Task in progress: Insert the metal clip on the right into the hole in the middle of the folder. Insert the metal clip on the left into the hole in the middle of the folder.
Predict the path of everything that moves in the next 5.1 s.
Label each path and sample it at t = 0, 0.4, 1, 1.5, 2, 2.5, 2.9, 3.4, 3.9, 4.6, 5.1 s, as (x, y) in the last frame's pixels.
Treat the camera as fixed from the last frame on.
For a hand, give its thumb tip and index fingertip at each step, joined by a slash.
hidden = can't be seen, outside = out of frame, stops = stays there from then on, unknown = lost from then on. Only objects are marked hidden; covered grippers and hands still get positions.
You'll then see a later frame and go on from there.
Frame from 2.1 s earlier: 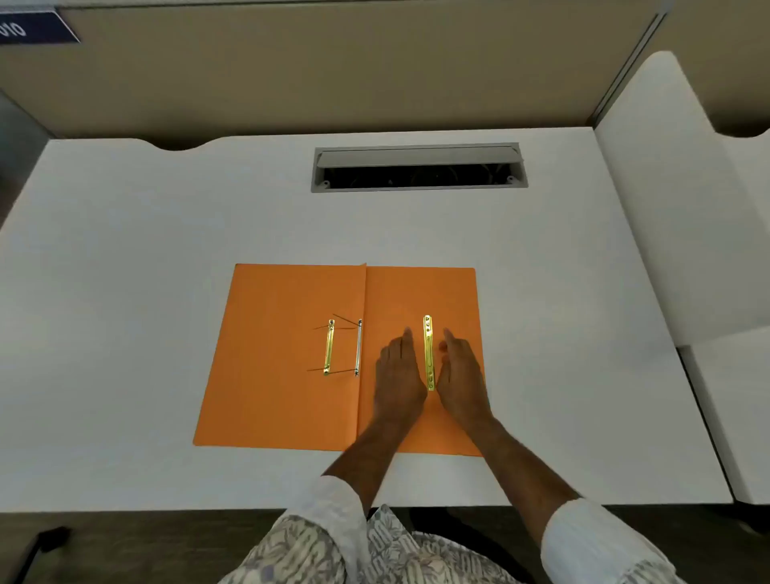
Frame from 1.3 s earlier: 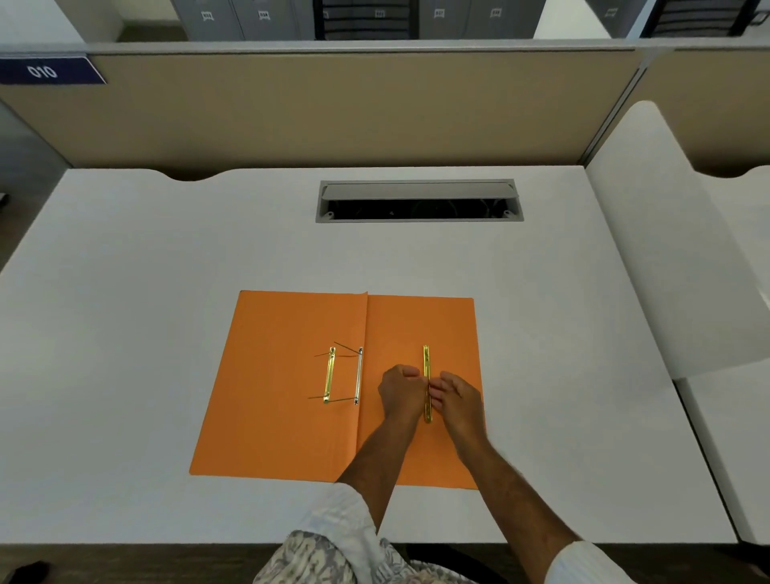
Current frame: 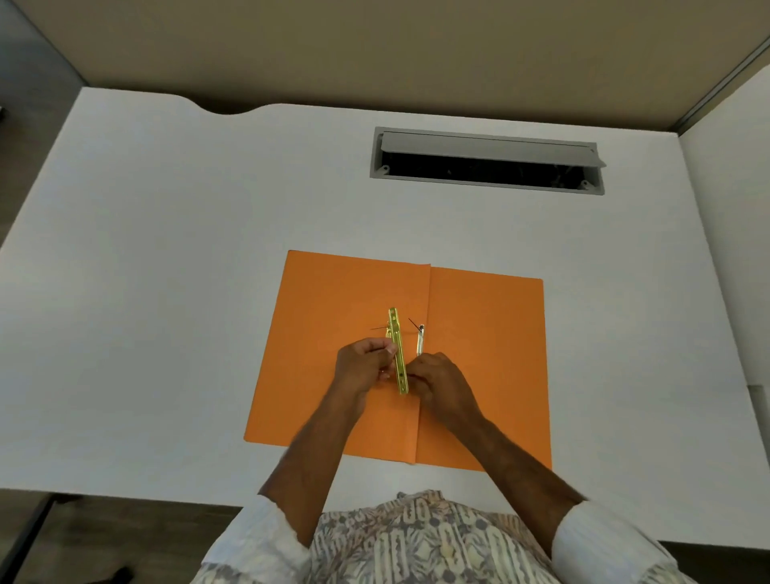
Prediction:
gold metal clip bar: (398, 350) (404, 350) (404, 349) (408, 350) (407, 349) (412, 351) (417, 352) (421, 353) (425, 354) stops
left hand: (395, 351)/(396, 349) (399, 350)/(401, 349) (400, 349)/(401, 347) (404, 349)/(406, 348) (404, 349)/(405, 348) (407, 351)/(408, 349) (413, 350)/(413, 349) (417, 350)/(415, 350) (425, 331)/(425, 324) (424, 319)/(423, 317) (431, 320)/(429, 317)
right hand: (405, 375)/(397, 379) (412, 378)/(402, 382) (415, 376)/(403, 377) (423, 332)/(419, 313) (415, 328)/(407, 322) (418, 331)/(405, 325) (431, 336)/(428, 313) (422, 376)/(424, 344) stops

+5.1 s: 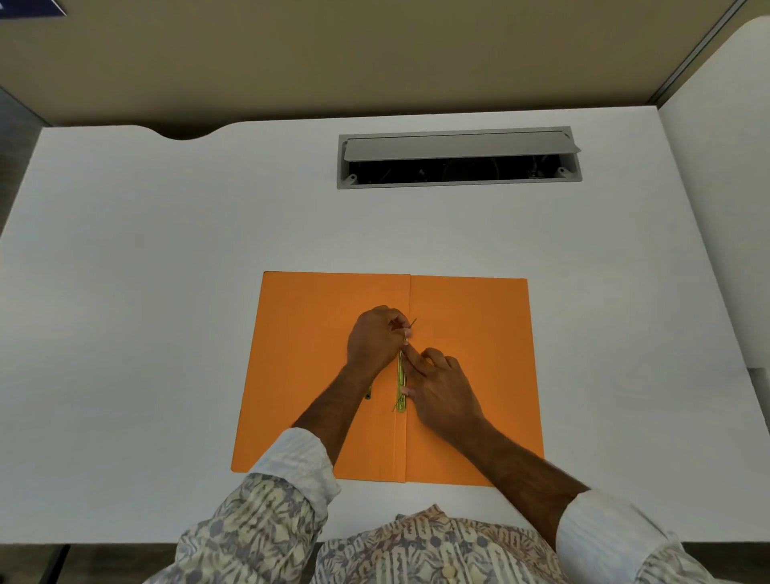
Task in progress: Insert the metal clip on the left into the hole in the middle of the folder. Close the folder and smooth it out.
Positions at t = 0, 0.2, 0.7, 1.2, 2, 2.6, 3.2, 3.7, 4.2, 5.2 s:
gold metal clip bar: (402, 370) (403, 371) (402, 373) (402, 384) (399, 398) (401, 407) (357, 419) (357, 419) (357, 419) hidden
orange paper folder: (402, 374) (402, 374) (402, 374) (402, 374) (402, 374) (402, 374) (402, 374) (375, 365) (388, 363) (441, 346)
left hand: (408, 333)/(407, 330) (407, 329)/(406, 328) (396, 324)/(397, 326) (393, 386)/(392, 389) (403, 427)/(406, 428) (401, 425)/(397, 434) (239, 444)/(215, 444) (193, 436)/(196, 430) (296, 457)/(298, 440) (477, 435)/(460, 405)
right hand: (407, 395)/(409, 358) (407, 395)/(409, 357) (407, 398)/(408, 358) (401, 398)/(410, 361) (400, 400)/(412, 361) (400, 404)/(409, 360) (395, 454)/(403, 390) (379, 427)/(378, 362) (425, 433)/(424, 396) (526, 441)/(545, 392)

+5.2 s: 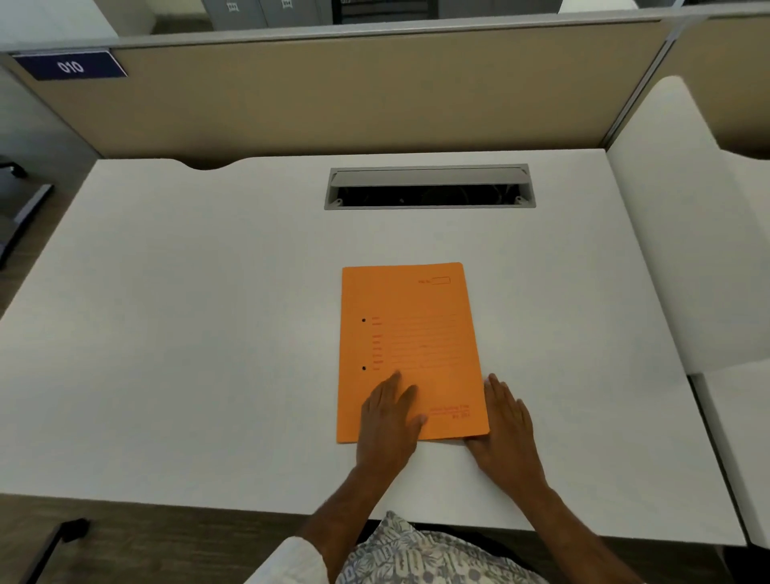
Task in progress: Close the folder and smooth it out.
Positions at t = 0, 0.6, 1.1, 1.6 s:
orange paper folder: (409, 350) (363, 337) (284, 304) (280, 252)
left hand: (423, 419)/(411, 392) (367, 400)/(353, 375) (262, 346)/(246, 331) (247, 272)/(241, 266)
right hand: (466, 425)/(489, 383) (429, 417)/(412, 393) (313, 368)/(321, 348) (292, 303)/(311, 292)

